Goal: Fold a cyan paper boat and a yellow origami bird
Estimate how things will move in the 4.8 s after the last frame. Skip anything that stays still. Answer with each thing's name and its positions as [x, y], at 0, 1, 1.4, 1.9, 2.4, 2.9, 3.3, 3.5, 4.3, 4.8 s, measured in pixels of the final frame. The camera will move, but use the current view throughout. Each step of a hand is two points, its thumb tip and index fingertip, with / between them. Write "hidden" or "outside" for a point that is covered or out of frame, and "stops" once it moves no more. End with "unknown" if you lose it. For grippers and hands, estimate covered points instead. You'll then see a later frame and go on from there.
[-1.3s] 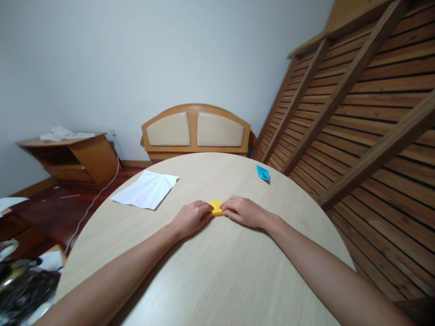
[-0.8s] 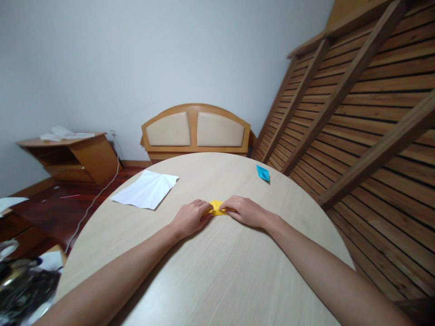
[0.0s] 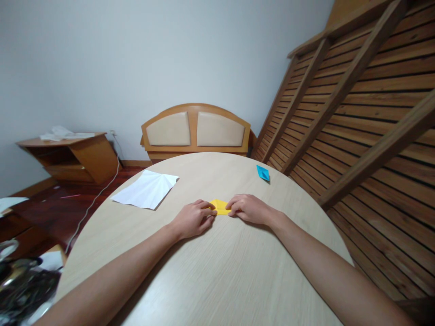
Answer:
yellow origami paper: [220, 207] [222, 212] [222, 212] [222, 213] [221, 215] [218, 208] [220, 207] [221, 207] [213, 206] [204, 199]
left hand: [213, 217]/[218, 216] [215, 224]/[223, 222] [215, 224]/[222, 222] [214, 223]/[220, 221] [215, 225]/[222, 220] [214, 224]/[219, 212] [214, 225]/[218, 213] [213, 225]/[218, 213] [209, 210]/[209, 214] [216, 218]/[220, 202]
right hand: [232, 213]/[229, 218] [227, 210]/[219, 203] [228, 209]/[219, 205] [227, 211]/[221, 209] [227, 214]/[222, 214] [224, 214]/[215, 210] [229, 213]/[225, 213] [232, 211]/[231, 209] [221, 224]/[214, 209] [219, 225]/[212, 205]

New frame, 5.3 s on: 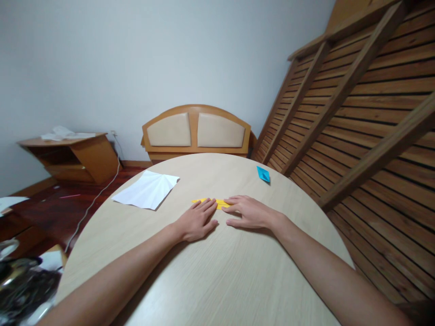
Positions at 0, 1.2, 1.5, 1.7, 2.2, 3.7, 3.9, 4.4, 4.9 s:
yellow origami paper: [220, 204] [211, 204] [197, 203] [211, 208] [211, 208] [215, 215] stops
left hand: [218, 223]/[220, 205] [201, 210]/[197, 199] [212, 217]/[215, 201] [211, 217]/[212, 203] [210, 215]/[212, 199] [213, 219]/[216, 215] stops
right hand: [227, 223]/[221, 212] [219, 224]/[213, 207] [215, 228]/[209, 211] [215, 229]/[209, 210] [216, 228]/[210, 211] [220, 219]/[217, 216] stops

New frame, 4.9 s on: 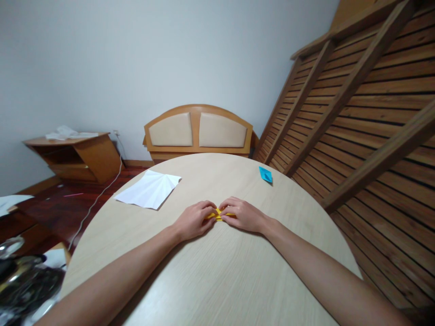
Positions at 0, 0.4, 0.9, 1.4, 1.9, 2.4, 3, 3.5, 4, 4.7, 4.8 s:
left hand: [216, 219]/[219, 216] [215, 219]/[219, 216] [215, 218]/[217, 213] [212, 213]/[215, 214] [214, 214]/[215, 216] [213, 215]/[213, 216] [211, 212]/[213, 214] [214, 210]/[217, 210] [215, 212]/[218, 210] stops
right hand: [223, 217]/[219, 218] [223, 217]/[219, 218] [223, 216]/[218, 216] [223, 214]/[219, 213] [221, 214]/[221, 214] [229, 212]/[228, 214] [222, 219]/[217, 214] stops

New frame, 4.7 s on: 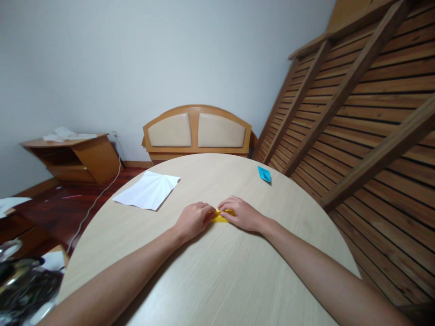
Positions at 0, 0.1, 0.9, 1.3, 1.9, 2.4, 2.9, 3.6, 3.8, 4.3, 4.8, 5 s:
yellow origami paper: [218, 216] [218, 216] [218, 216] [218, 217] [220, 217] [217, 209] [218, 202] [216, 204] [215, 204] [217, 203] [219, 207] [220, 214]
left hand: [212, 214]/[215, 216] [212, 214]/[215, 216] [211, 214]/[215, 214] [212, 216]/[214, 217] [216, 221]/[219, 222] [216, 221]/[218, 217] [217, 223]/[216, 204] [215, 219]/[216, 203] [210, 213]/[205, 200] [217, 218]/[218, 203] [214, 215]/[215, 209] [214, 216]/[217, 212]
right hand: [220, 214]/[218, 216] [220, 213]/[217, 215] [219, 219]/[218, 215] [222, 217]/[219, 216] [226, 219]/[219, 220] [225, 217]/[216, 216] [224, 224]/[218, 204] [218, 227]/[215, 203] [217, 227]/[216, 203] [219, 228]/[216, 203] [229, 223]/[226, 216] [229, 220]/[226, 221]

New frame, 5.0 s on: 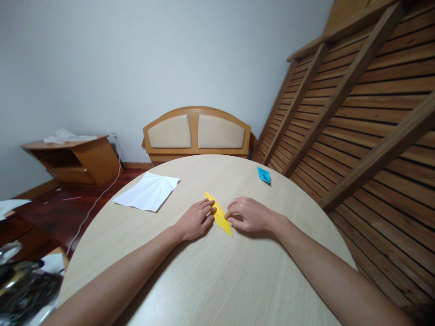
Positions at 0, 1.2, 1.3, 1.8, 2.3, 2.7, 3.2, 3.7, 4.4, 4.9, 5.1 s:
left hand: [214, 217]/[217, 212] [215, 224]/[221, 218] [215, 224]/[221, 218] [217, 224]/[220, 221] [215, 219]/[220, 217] [216, 214]/[215, 219] [215, 215]/[213, 218] [214, 215]/[213, 212] [215, 215]/[216, 213] stops
right hand: [229, 220]/[226, 222] [231, 218]/[221, 216] [231, 218]/[222, 216] [229, 220]/[221, 217] [228, 218]/[222, 218] [223, 214]/[223, 216] [223, 211]/[216, 205] [223, 211]/[217, 201] [222, 211]/[217, 210] [222, 212]/[216, 211] [222, 215]/[216, 210]

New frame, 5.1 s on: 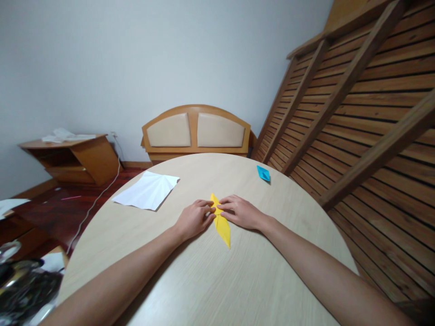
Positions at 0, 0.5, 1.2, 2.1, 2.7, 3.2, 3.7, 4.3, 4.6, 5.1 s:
yellow origami paper: [220, 217] [220, 216] [218, 211] [218, 202] [221, 215] [220, 216] [219, 208] [219, 202] stops
left hand: [215, 215]/[216, 212] [213, 217]/[220, 211] [208, 213]/[216, 208] [212, 206]/[216, 204] [208, 211]/[219, 206] [214, 207]/[218, 207] [214, 207]/[216, 203] stops
right hand: [221, 213]/[215, 209] [220, 211]/[218, 207] [225, 214]/[215, 206] [221, 205]/[218, 202] [226, 205]/[219, 206] [223, 206]/[218, 206] [221, 203]/[217, 199] [220, 204]/[220, 198] [220, 203]/[221, 200] [219, 205]/[218, 205]

